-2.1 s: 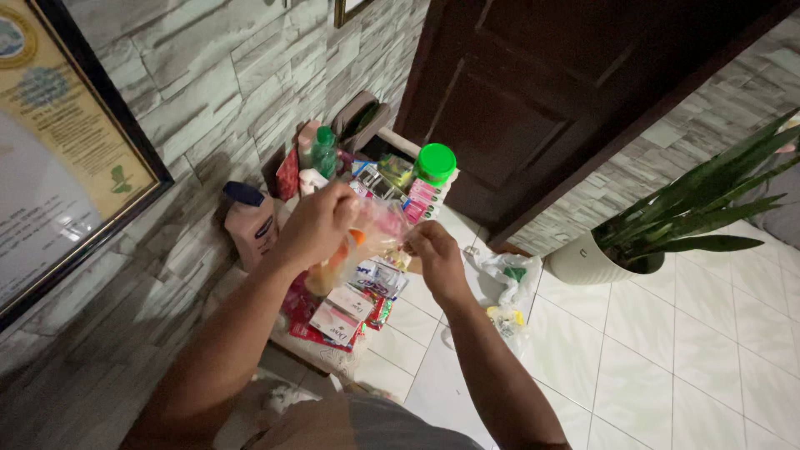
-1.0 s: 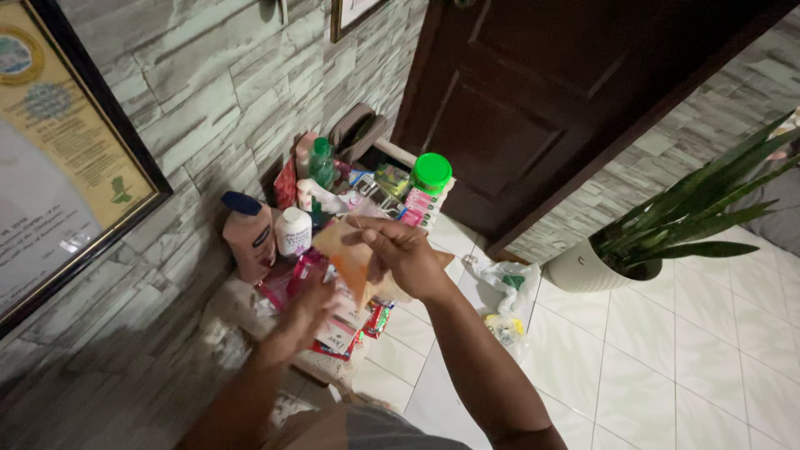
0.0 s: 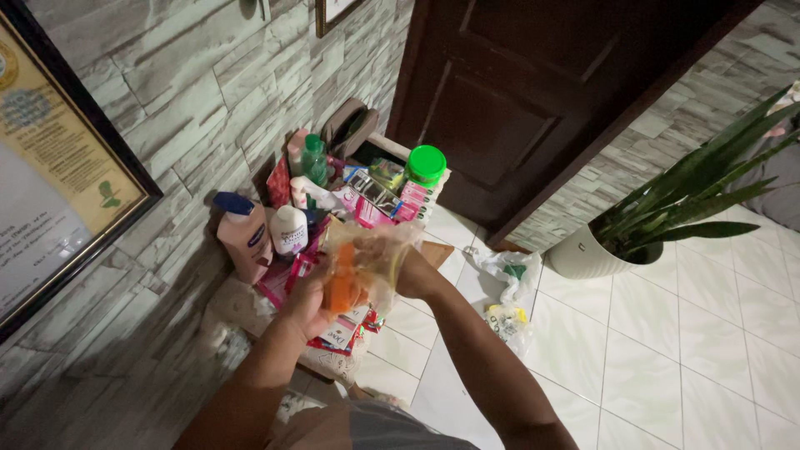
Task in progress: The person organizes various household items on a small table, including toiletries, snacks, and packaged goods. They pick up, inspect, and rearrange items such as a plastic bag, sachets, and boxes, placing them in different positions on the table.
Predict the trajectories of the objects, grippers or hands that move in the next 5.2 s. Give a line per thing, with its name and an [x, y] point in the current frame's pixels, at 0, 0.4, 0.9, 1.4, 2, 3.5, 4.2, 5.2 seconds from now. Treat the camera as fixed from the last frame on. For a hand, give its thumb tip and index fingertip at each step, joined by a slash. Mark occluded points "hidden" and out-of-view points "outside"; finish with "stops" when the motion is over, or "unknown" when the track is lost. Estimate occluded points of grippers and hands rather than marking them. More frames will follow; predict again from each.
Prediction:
clear plastic bag with orange contents: [360, 266] [359, 265] [370, 281] [372, 274] [369, 273] [358, 261] [344, 246] [372, 260]
left hand: [328, 259]/[351, 257] [317, 252]/[355, 251] [340, 280]/[369, 281] [337, 244]/[371, 263] [346, 248]/[369, 242] [343, 242]/[352, 232] [297, 232]/[312, 233] [377, 231]/[371, 229]
right hand: [358, 276]/[352, 253] [360, 268]/[363, 242] [375, 296]/[357, 258] [364, 271]/[355, 263] [362, 284]/[352, 270] [361, 278]/[351, 263] [399, 254]/[402, 252] [390, 229]/[392, 227]

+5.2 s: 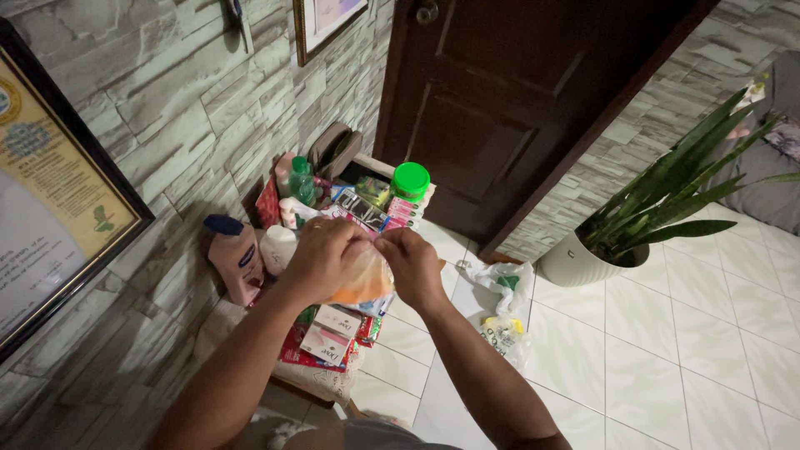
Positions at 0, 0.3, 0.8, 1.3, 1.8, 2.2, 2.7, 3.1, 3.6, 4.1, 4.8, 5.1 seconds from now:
clear plastic bag with orange contents: [364, 274] [360, 280] [376, 270] [370, 272] [381, 258] [379, 263] [368, 266] [374, 309] [362, 280] [368, 267] [365, 266] [359, 266]
left hand: [366, 245]/[360, 243] [370, 249]/[362, 243] [378, 242]/[372, 239] [371, 240]/[364, 238] [330, 248]/[324, 246] [326, 238]/[317, 239] [366, 232]/[364, 233] [348, 256]/[342, 225] [326, 251]/[361, 247] [330, 238]/[331, 232] stops
right hand: [380, 243]/[382, 241] [380, 244]/[382, 242] [388, 237]/[390, 234] [402, 228]/[404, 228] [431, 224]/[431, 229] [442, 231]/[435, 240] [384, 280]/[408, 243] [374, 269]/[371, 270] [393, 249]/[383, 252] [420, 236]/[411, 238] [392, 229]/[387, 233] [395, 225]/[395, 241]

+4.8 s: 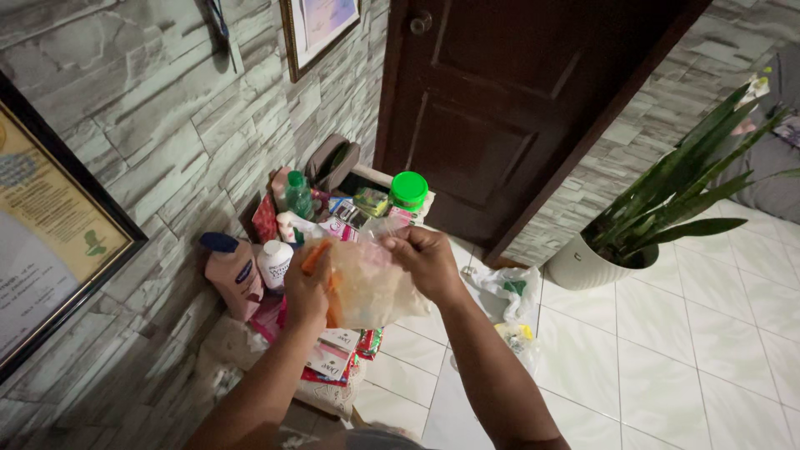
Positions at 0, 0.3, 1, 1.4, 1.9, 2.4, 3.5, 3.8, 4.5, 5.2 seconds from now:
clear plastic bag with orange contents: [362, 279] [356, 279] [349, 259] [355, 255] [348, 273] [340, 276] [365, 303] [378, 293] [376, 295] [363, 309]
left hand: [328, 253]/[328, 246] [327, 252]/[327, 248] [336, 246]/[333, 243] [351, 252]/[346, 256] [307, 254]/[328, 245] [289, 266]/[323, 253] [340, 274]/[367, 273] [350, 277]/[353, 271] [351, 284]/[380, 269] [336, 283]/[354, 275]
right hand: [388, 241]/[384, 245] [392, 237]/[393, 253] [348, 266]/[372, 236] [361, 252]/[366, 247] [385, 247]/[384, 245] [359, 250]/[356, 261] [389, 272]/[359, 273] [396, 271]/[386, 271] [391, 270]/[397, 255] [382, 315]/[367, 306]

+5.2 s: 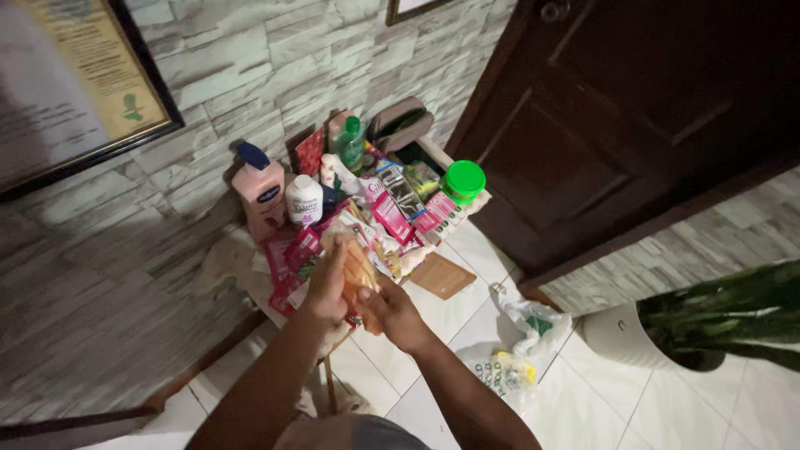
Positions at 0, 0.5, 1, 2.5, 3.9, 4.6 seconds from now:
clear plastic bag with orange contents: [355, 278] [400, 228] [410, 215] [199, 210] stops
left hand: [334, 241]/[357, 241] [348, 200]/[359, 204] [383, 194]/[387, 199] [260, 267]/[247, 245] [294, 310]/[287, 300] [287, 324]/[286, 303]
right hand: [362, 291]/[355, 276] [395, 259]/[386, 259] [404, 243]/[397, 241] [313, 301]/[334, 280] [334, 293]/[356, 269] [342, 268]/[347, 260]

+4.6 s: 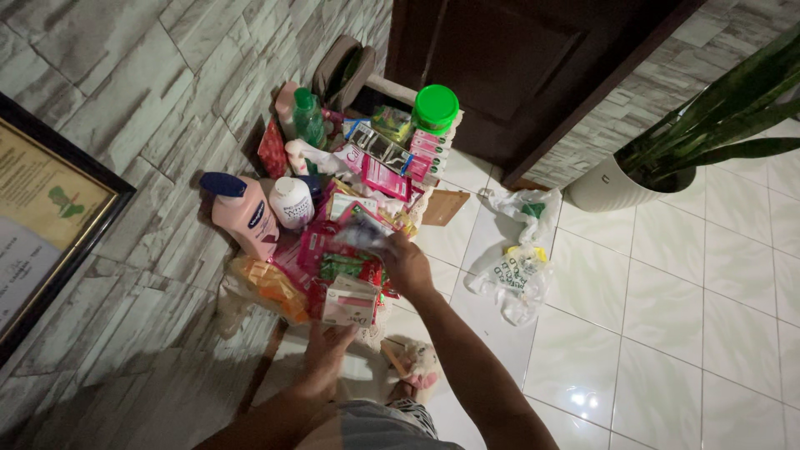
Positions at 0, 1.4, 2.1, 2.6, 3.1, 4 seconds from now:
white and blue Gard sachets: [364, 233] [417, 229] [423, 271] [399, 237] [382, 247] [401, 251]
pink and green Palmolive sachets: [354, 209] [361, 230] [370, 254] [371, 255] [320, 237] [346, 245]
left hand: [352, 326]/[337, 307] [359, 239]/[367, 231] [359, 255]/[369, 250] [365, 253]/[377, 251] [312, 241]/[340, 220] [348, 232]/[356, 225]
right hand: [380, 253]/[381, 243] [417, 234]/[417, 224] [416, 259]/[414, 254] [412, 200]/[399, 194] [390, 248]/[398, 222] [414, 247]/[406, 237]

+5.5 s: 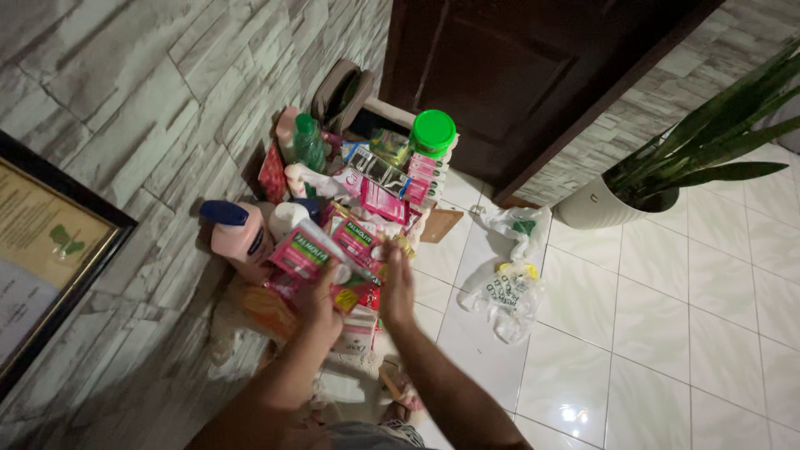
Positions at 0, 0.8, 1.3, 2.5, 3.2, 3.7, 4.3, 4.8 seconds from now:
pink and green Palmolive sachets: [314, 262] [318, 272] [305, 325] [289, 320] [313, 324] [315, 327] [305, 317] [311, 274]
red and green Closeup toothpaste sachets: [368, 297] [368, 297] [368, 297] [368, 297] [368, 297] [358, 296] [369, 276] [365, 275]
left hand: [333, 265]/[330, 256] [328, 273]/[328, 270] [310, 313]/[308, 304] [295, 312]/[299, 304] [317, 317]/[318, 310] [318, 320]/[319, 309] [313, 311]/[313, 306] [312, 264]/[321, 260]
right hand: [398, 254]/[389, 240] [343, 289]/[342, 271] [358, 349]/[365, 303] [359, 341]/[353, 313] [361, 314]/[361, 305] [356, 308]/[371, 274] [383, 273]/[388, 255] [387, 261]/[384, 239]

